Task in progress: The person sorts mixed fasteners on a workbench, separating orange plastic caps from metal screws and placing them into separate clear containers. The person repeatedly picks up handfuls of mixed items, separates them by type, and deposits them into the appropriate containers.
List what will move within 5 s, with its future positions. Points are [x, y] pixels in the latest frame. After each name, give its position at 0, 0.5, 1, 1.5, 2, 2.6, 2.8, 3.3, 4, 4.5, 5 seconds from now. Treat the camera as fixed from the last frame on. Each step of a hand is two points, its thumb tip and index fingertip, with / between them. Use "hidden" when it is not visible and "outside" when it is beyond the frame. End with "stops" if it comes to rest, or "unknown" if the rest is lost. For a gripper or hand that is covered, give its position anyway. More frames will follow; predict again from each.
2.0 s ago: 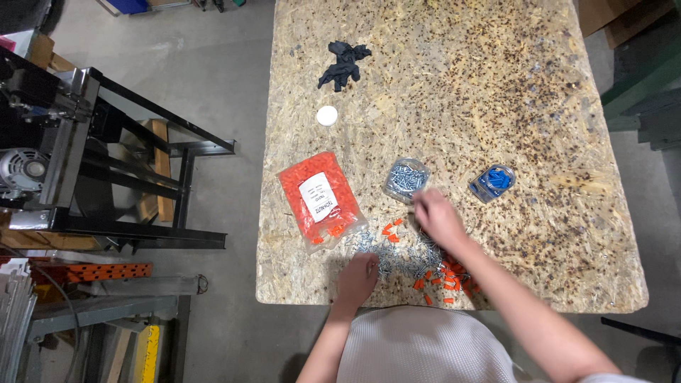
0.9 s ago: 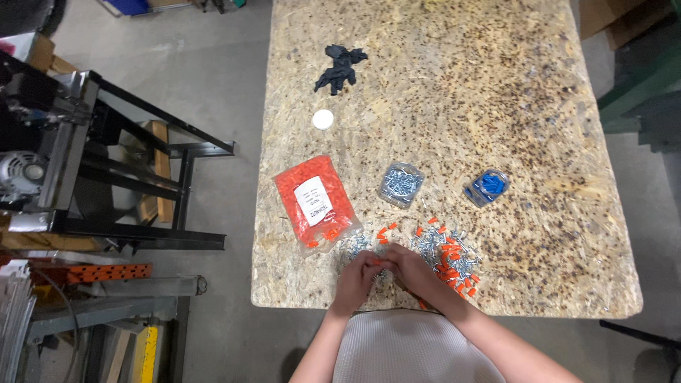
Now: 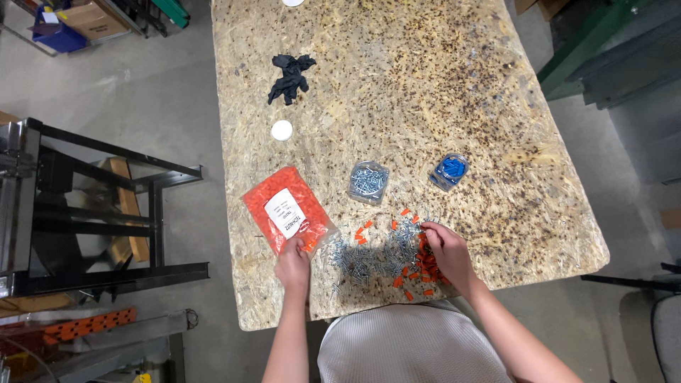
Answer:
orange plastic cap: [368, 224] [368, 224] [368, 224] [368, 224] [368, 224] [368, 224] [366, 222] [351, 273] [301, 250] [295, 237] hidden
silver metal screw: hidden hidden hidden [410, 226] [369, 174] hidden hidden hidden hidden hidden hidden
left hand: [300, 253]/[303, 249] [332, 279]/[337, 272] [334, 284]/[338, 276] [340, 286]/[344, 276] [340, 283]/[344, 280] [338, 282]/[345, 279] [337, 279]/[344, 280] [344, 282]/[345, 273] [306, 250]/[304, 250] [302, 243]/[294, 233] [333, 275]/[335, 268]
right hand: [429, 231]/[422, 227] [406, 237]/[406, 231] [410, 232]/[408, 233] [408, 238]/[408, 240] [373, 175]/[368, 173] [374, 235]/[365, 227] [378, 226]/[365, 224] [351, 278]/[354, 282] [424, 241]/[418, 240] [457, 222]/[452, 219] [408, 230]/[405, 227]

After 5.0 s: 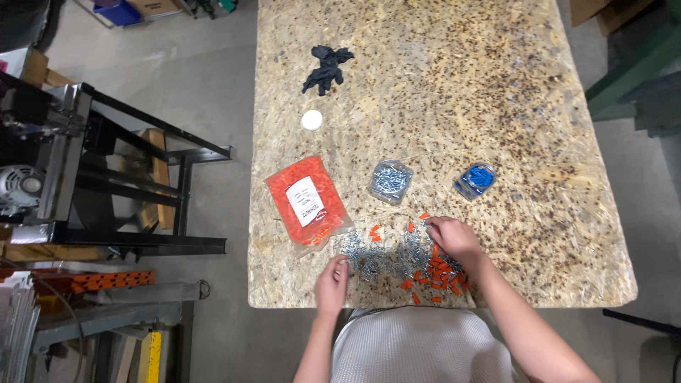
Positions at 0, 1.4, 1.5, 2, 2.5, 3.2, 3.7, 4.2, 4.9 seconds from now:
orange plastic cap: [376, 238] [376, 238] [376, 238] [376, 238] [376, 238] [322, 253] [303, 236] hidden hidden
silver metal screw: [428, 222] [392, 179] hidden hidden hidden hidden hidden hidden hidden
left hand: [348, 266]/[351, 260] [348, 269]/[356, 266] [349, 271]/[356, 265] [354, 272]/[362, 265] [350, 281]/[358, 276] [330, 248]/[330, 249] [307, 236]/[306, 236] [323, 249]/[317, 248] [357, 276]/[356, 268]
right hand: [428, 233]/[426, 230] [398, 185]/[393, 179] [403, 198]/[397, 194] [396, 242]/[392, 237] [378, 240]/[383, 239] [385, 255]/[383, 254] [459, 232]/[455, 228] [417, 252]/[418, 245] [390, 186]/[389, 184]

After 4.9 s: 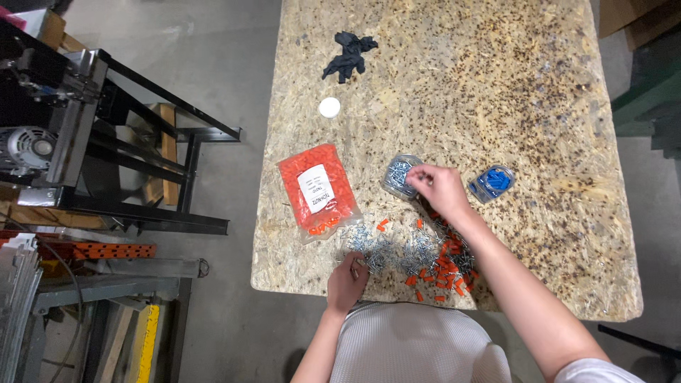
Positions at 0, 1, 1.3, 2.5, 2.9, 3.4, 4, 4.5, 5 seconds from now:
orange plastic cap: hidden hidden [411, 281] [320, 227] [317, 225] hidden hidden hidden hidden
silver metal screw: hidden hidden hidden hidden hidden hidden hidden [421, 235] [411, 172]
left hand: [365, 266]/[364, 259] [378, 267]/[382, 256] [400, 283]/[404, 277] [328, 230]/[326, 226] [325, 229]/[321, 225] [367, 257]/[365, 258] [369, 272]/[367, 265] [363, 275]/[363, 268] [365, 270]/[366, 263]
right hand: [409, 179]/[407, 178] [426, 266]/[425, 259] [413, 288]/[414, 278] [421, 259]/[416, 251] [432, 255]/[429, 247] [415, 249]/[418, 244] [418, 253]/[421, 249] [418, 253]/[423, 251] [408, 180]/[409, 176]

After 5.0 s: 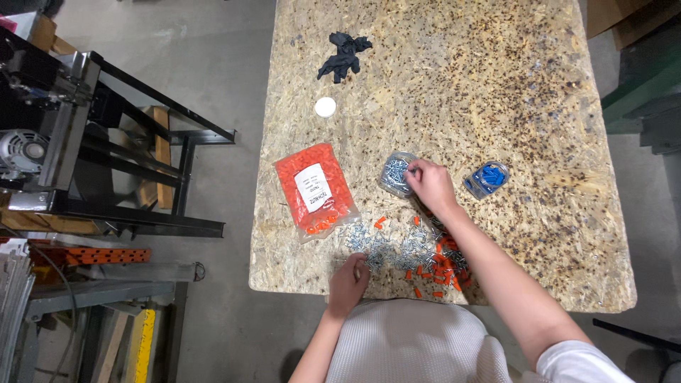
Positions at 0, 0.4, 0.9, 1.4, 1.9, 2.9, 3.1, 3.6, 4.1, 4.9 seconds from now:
orange plastic cap: hidden hidden hidden [441, 235] [422, 250] [316, 225] hidden hidden hidden hidden
silver metal screw: hidden hidden hidden hidden hidden hidden hidden hidden [409, 223] [408, 171]
left hand: [365, 268]/[366, 261] [374, 264]/[377, 256] [385, 263]/[388, 251] [385, 262]/[390, 250] [393, 256]/[398, 247] [312, 229]/[315, 226] [314, 232]/[317, 223] [346, 267]/[348, 255] [349, 266]/[350, 252] [366, 242]/[365, 235]
right hand: [407, 178]/[407, 174] [434, 217]/[432, 221] [439, 253]/[441, 251] [442, 256]/[444, 252] [418, 254]/[414, 249] [446, 258]/[441, 250] [430, 246]/[425, 241] [418, 239]/[412, 241] [413, 240]/[415, 241] [408, 180]/[405, 178]

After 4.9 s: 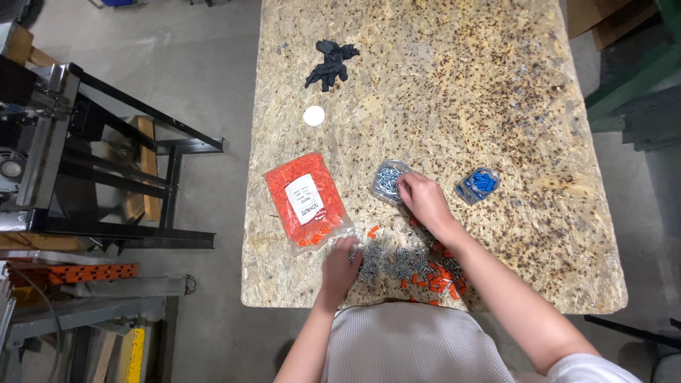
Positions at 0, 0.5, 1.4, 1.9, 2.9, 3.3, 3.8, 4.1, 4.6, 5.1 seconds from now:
orange plastic cap: [371, 235] [372, 234] [304, 241] hidden hidden hidden hidden hidden hidden hidden
orange plastic cap: [375, 229] [375, 229] [375, 229] [375, 229] [375, 229] [375, 229] [375, 229] [372, 229] [312, 245] hidden
silver metal screw: hidden hidden hidden hidden hidden hidden [400, 215] [401, 218] [399, 213] [404, 182]
left hand: [361, 252]/[359, 244] [372, 240]/[369, 233] [311, 242]/[307, 240] [316, 249]/[315, 243] [340, 269]/[338, 259] [344, 271]/[343, 264] [366, 236]/[374, 224] [377, 233]/[375, 234] [316, 246]/[315, 245] [324, 246]/[321, 247]
right hand: [400, 188]/[397, 186] [428, 232]/[422, 228] [436, 228]/[433, 220] [413, 202]/[412, 201] [420, 194]/[419, 193] [408, 212]/[406, 208] [407, 224]/[405, 223] [407, 228]/[404, 225] [402, 221]/[400, 219] [404, 188]/[401, 186]

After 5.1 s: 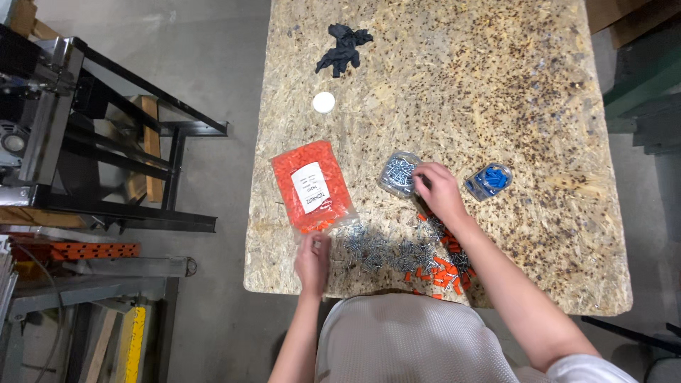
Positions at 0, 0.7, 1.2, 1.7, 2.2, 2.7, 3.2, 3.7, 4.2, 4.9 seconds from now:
orange plastic cap: hidden hidden hidden [422, 216] [422, 216] [422, 216] [422, 216] [421, 214] [381, 241] [314, 232]
silver metal screw: hidden hidden hidden hidden hidden [441, 208] [419, 167] hidden hidden hidden
left hand: [329, 234]/[326, 235] [392, 279]/[386, 275] [368, 261]/[370, 255] [314, 228]/[311, 222] [331, 257]/[327, 246] [338, 257]/[335, 242] [337, 263]/[335, 250] [332, 262]/[330, 250] [374, 243]/[376, 233] [322, 232]/[318, 231]
right hand: [414, 180]/[411, 177] [407, 275]/[409, 273] [402, 259]/[397, 250] [449, 221]/[445, 214] [436, 224]/[436, 217] [442, 227]/[442, 222] [420, 177]/[422, 170] [423, 218]/[427, 218] [387, 245]/[383, 238] [422, 224]/[417, 219]

